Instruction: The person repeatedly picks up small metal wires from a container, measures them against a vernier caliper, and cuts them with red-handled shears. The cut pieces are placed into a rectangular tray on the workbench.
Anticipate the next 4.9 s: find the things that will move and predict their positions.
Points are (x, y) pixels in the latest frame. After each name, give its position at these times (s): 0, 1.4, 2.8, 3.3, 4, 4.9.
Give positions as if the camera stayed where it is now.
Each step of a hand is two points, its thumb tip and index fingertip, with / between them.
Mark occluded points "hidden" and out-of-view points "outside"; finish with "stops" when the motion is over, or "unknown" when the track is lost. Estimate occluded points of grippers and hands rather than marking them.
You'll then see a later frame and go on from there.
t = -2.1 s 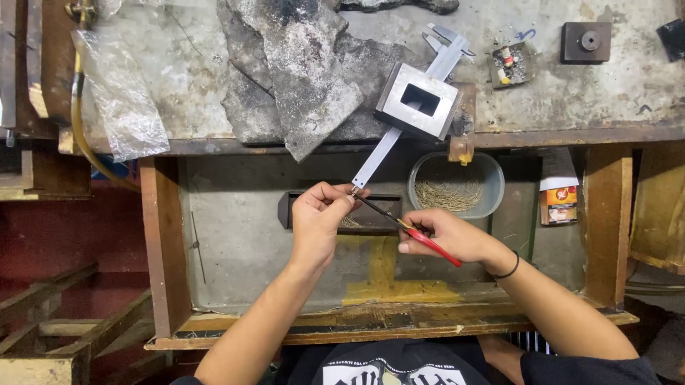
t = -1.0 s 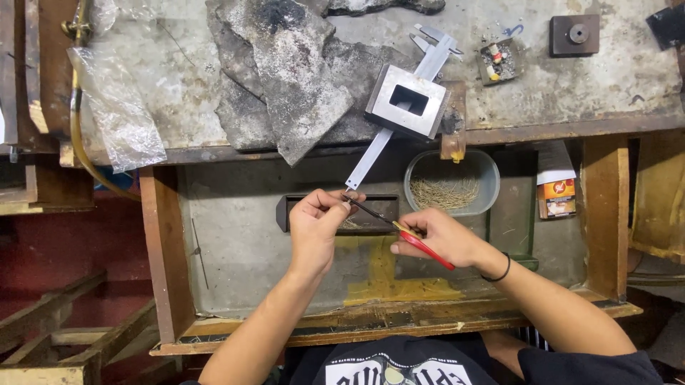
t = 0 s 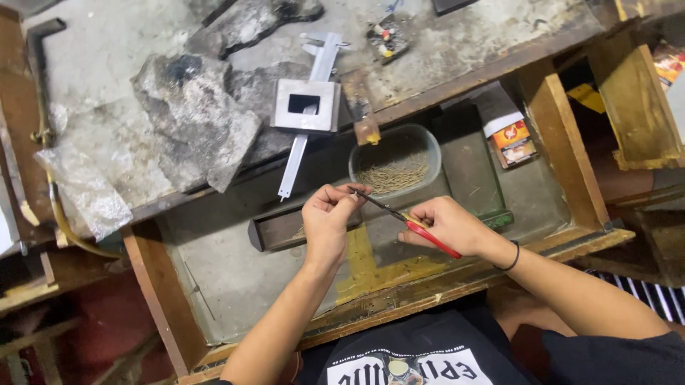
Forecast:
red and yellow handled shears: (412, 225) (346, 263) (443, 150) (444, 144) (414, 152) (353, 192)
small bunch of thin metal wires: hidden hidden (407, 182) (401, 197) (393, 171) (327, 212)
left hand: (357, 197)/(351, 201) (337, 245)/(390, 194) (397, 167)/(386, 174) (391, 165)/(390, 165) (386, 173)/(391, 168) (329, 218)/(332, 211)
right hand: (403, 239)/(426, 240) (357, 270)/(379, 251) (418, 154)/(453, 160) (424, 148)/(443, 153) (408, 169)/(426, 161) (329, 211)/(330, 197)

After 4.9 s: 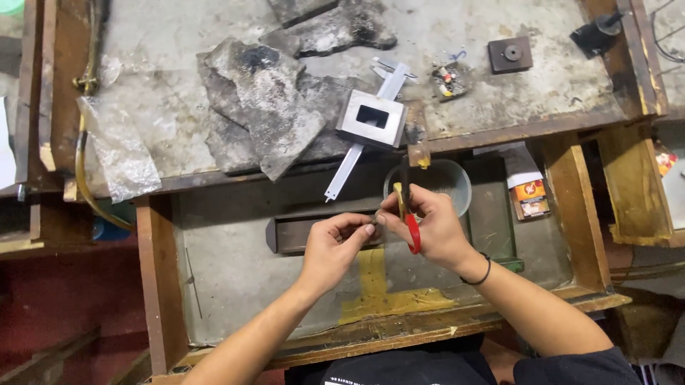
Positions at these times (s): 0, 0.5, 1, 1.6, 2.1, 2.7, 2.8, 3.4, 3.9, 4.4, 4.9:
red and yellow handled shears: (407, 205) (394, 214) (392, 226) (386, 251) (385, 254) (393, 244) (396, 239) (386, 251) (394, 228) (393, 216) (384, 242)
small bunch of thin metal wires: (375, 220) (369, 228) (370, 229) (364, 224) (365, 228) (363, 225) (363, 224) (362, 229) (368, 235) (369, 237) (360, 226)
left hand: (375, 226)/(378, 220) (365, 231)/(371, 232) (369, 231)/(375, 229) (360, 225)/(365, 221) (364, 227)/(369, 223) (360, 229)/(357, 210) (360, 229)/(358, 210) (363, 231)/(362, 211) (363, 237)/(361, 224) (365, 239)/(369, 235) (358, 229)/(363, 220)
right hand: (379, 219)/(383, 206) (372, 224)/(375, 213) (371, 226)/(376, 218) (364, 242)/(381, 239) (360, 238)/(374, 242) (360, 239)/(378, 231) (363, 233)/(379, 228) (357, 239)/(372, 236) (371, 236)/(380, 229) (371, 235)/(378, 224) (360, 239)/(375, 230)

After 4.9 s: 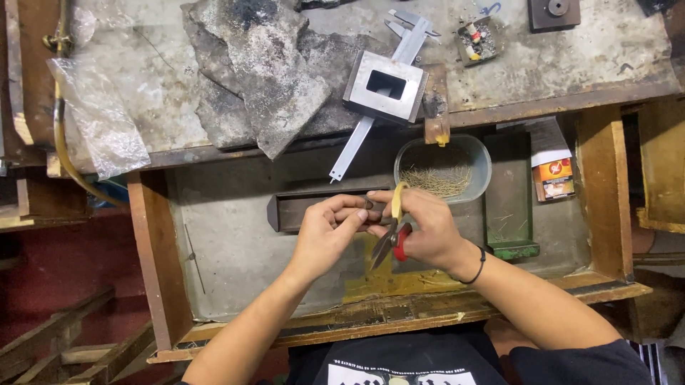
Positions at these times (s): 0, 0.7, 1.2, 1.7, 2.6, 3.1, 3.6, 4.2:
red and yellow handled shears: (394, 230) (392, 240) (395, 239) (391, 243) (414, 198) (422, 188) (422, 189) (428, 185)
small bunch of thin metal wires: (368, 211) (371, 214) (370, 215) (374, 217) (379, 219) (382, 215) (382, 214) (342, 193)
left hand: (365, 213)/(371, 203) (375, 220)/(375, 211) (367, 219)/(369, 210) (370, 220)/(371, 213) (374, 222)/(372, 220) (380, 221)/(374, 216) (378, 219)/(373, 221) (342, 199)/(336, 207)
right hand: (367, 225)/(384, 216) (367, 225)/(381, 222) (366, 226)/(383, 222) (368, 228)/(380, 224) (381, 214)/(392, 203) (386, 209)/(400, 198) (385, 210)/(398, 199) (392, 198)/(403, 189)

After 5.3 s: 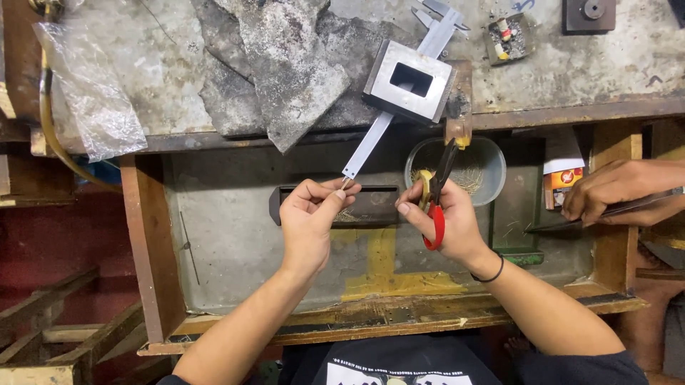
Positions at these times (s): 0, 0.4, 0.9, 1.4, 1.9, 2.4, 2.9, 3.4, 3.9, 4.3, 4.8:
red and yellow handled shears: (436, 195) (437, 195) (435, 193) (433, 193) (424, 203) (415, 226) (421, 225) (421, 223) (416, 226) (410, 228) (406, 221)
right hand: (398, 206)/(410, 198) (398, 207)/(411, 197) (397, 207)/(409, 199) (395, 208)/(408, 198) (400, 217)/(406, 200) (406, 248)/(430, 243) (412, 248)/(432, 241) (412, 244)/(433, 237) (407, 247)/(424, 240) (397, 250)/(414, 244) (392, 240)/(408, 237)

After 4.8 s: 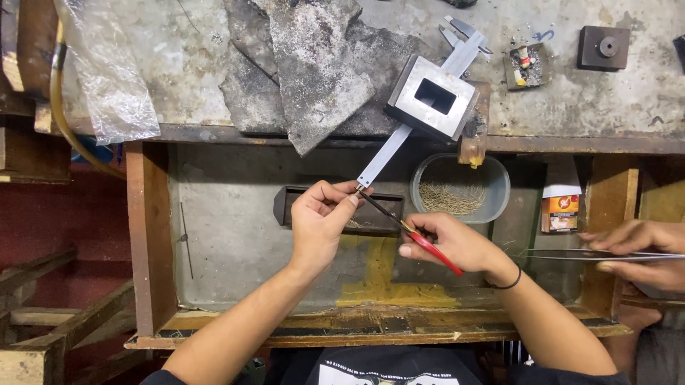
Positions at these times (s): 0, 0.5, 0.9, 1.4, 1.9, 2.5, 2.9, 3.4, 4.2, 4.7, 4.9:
red and yellow handled shears: (412, 232) (411, 231) (410, 231) (401, 261) (391, 264) (408, 274) (481, 350) (491, 337) (600, 221) (597, 216) (604, 216)
small bunch of thin metal wires: (359, 191) (358, 191) (357, 192) (351, 225) (341, 234) hidden hidden hidden hidden hidden hidden
left hand: (358, 197)/(354, 200) (358, 197)/(354, 201) (357, 198)/(351, 203) (350, 231)/(342, 237) (343, 239)/(337, 245) (363, 240)/(361, 238) (491, 258)/(505, 256) (513, 249)/(524, 243) (443, 189)/(445, 194) (452, 188)/(449, 197) (446, 189)/(451, 195)
right hand: (398, 250)/(413, 249) (395, 248)/(412, 246) (394, 250)/(416, 250) (389, 277)/(416, 275) (387, 281)/(407, 281) (393, 294)/(415, 284) (494, 376)/(483, 334) (511, 369)/(486, 320) (566, 209)/(545, 211) (563, 209)/(545, 214) (569, 208)/(548, 214)

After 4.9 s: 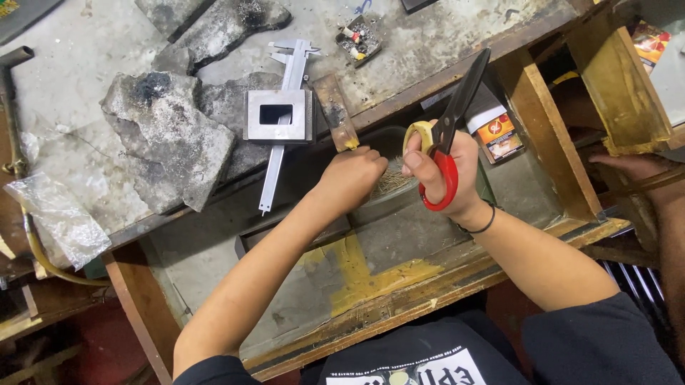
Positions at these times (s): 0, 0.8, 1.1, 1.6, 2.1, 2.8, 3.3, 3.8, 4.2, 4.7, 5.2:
red and yellow handled shears: (444, 140) (442, 139) (419, 164) (390, 146) (388, 144) (401, 124) (384, 158) (313, 236) (328, 251) stops
small bunch of thin metal wires: hidden hidden (381, 163) (383, 166) (389, 169) (388, 157) (377, 188) (301, 239) stops
left hand: (369, 171)/(374, 174) (380, 170)/(385, 160) (375, 167)/(382, 153) (381, 169)/(379, 162) (387, 171)/(385, 162) (378, 172)/(385, 162) (373, 190)/(377, 183) (307, 239)/(310, 226) (303, 246)/(307, 237) stops
right hand: (405, 150)/(403, 161) (403, 149)/(404, 158) (383, 158)/(398, 160) (412, 168)/(408, 151) (399, 166)/(399, 149) (402, 154)/(411, 139) (394, 187)/(392, 165) (301, 248)/(309, 233) (302, 256)/(313, 248) (300, 250)/(312, 246) (303, 247)/(313, 247)

